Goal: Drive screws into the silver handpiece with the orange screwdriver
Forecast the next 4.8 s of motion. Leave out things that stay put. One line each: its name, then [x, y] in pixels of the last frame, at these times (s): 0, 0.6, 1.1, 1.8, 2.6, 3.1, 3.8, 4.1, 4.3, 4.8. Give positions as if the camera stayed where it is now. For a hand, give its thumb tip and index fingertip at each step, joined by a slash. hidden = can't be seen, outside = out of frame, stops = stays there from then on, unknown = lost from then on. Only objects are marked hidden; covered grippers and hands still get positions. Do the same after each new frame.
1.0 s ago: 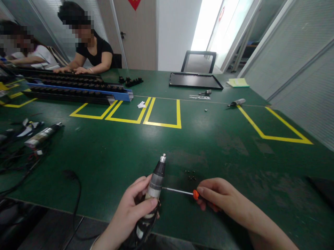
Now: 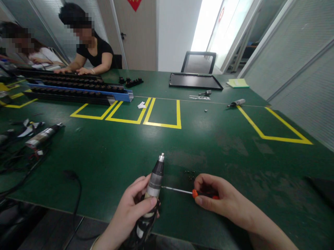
right hand: [192, 196]/[198, 196] [194, 202]/[200, 198] [193, 193]/[200, 207] [193, 190]/[198, 197] [198, 198]/[200, 193] [195, 189]/[198, 183] [194, 186]/[195, 183] [195, 194]/[197, 182] [193, 198]/[192, 181] [196, 198]/[198, 181]

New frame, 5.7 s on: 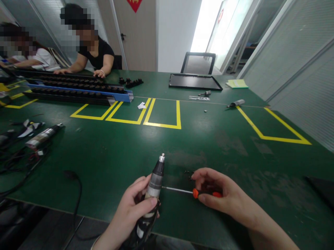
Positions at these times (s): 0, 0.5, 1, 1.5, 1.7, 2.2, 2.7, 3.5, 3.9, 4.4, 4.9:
right hand: [196, 196]/[191, 180] [196, 190]/[191, 178] [198, 188]/[190, 181] [196, 196]/[189, 180] [194, 187]/[192, 189] [196, 201]/[197, 193] [194, 190]/[194, 184] [195, 190]/[194, 181] [194, 189]/[191, 181] [196, 193]/[195, 180] [193, 187]/[191, 189]

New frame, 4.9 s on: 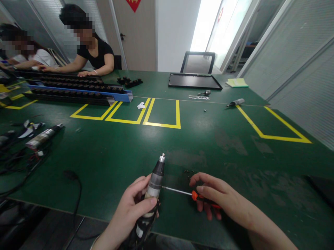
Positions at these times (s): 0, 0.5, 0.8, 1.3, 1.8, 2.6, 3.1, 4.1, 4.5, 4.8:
right hand: [193, 187]/[191, 189] [194, 193]/[196, 185] [193, 188]/[194, 189] [195, 195]/[188, 178] [195, 191]/[190, 179] [197, 191]/[194, 180] [195, 187]/[192, 183] [194, 190]/[195, 186] [193, 188]/[192, 182] [194, 191]/[194, 185]

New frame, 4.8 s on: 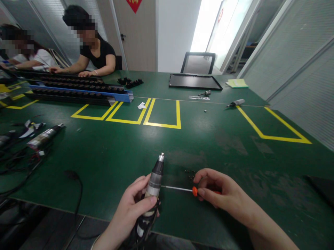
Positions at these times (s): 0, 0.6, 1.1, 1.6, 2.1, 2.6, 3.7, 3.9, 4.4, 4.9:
right hand: [194, 191]/[194, 185] [194, 183]/[189, 181] [196, 194]/[194, 180] [194, 185]/[192, 177] [196, 192]/[190, 178] [197, 192]/[194, 184] [195, 184]/[192, 186] [196, 187]/[195, 184] [194, 185]/[190, 180] [194, 192]/[193, 179]

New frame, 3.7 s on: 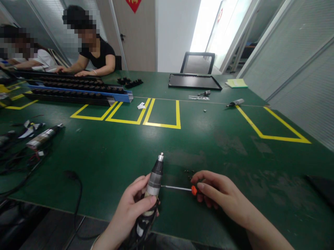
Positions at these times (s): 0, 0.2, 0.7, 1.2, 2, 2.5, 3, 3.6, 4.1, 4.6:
right hand: [194, 183]/[192, 186] [195, 187]/[194, 184] [194, 184]/[189, 180] [194, 192]/[193, 178] [195, 194]/[192, 181] [195, 189]/[193, 184] [195, 188]/[192, 185] [196, 182]/[190, 185] [198, 192]/[194, 183] [197, 182]/[191, 179]

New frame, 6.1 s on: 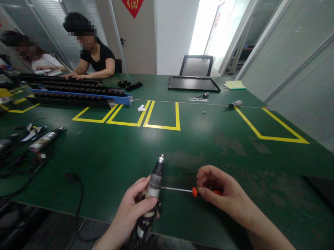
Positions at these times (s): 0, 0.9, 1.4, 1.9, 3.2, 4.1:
right hand: [195, 189]/[198, 182] [199, 198]/[199, 181] [197, 196]/[199, 199] [200, 184]/[193, 196] [195, 199]/[195, 183] [195, 190]/[194, 197]

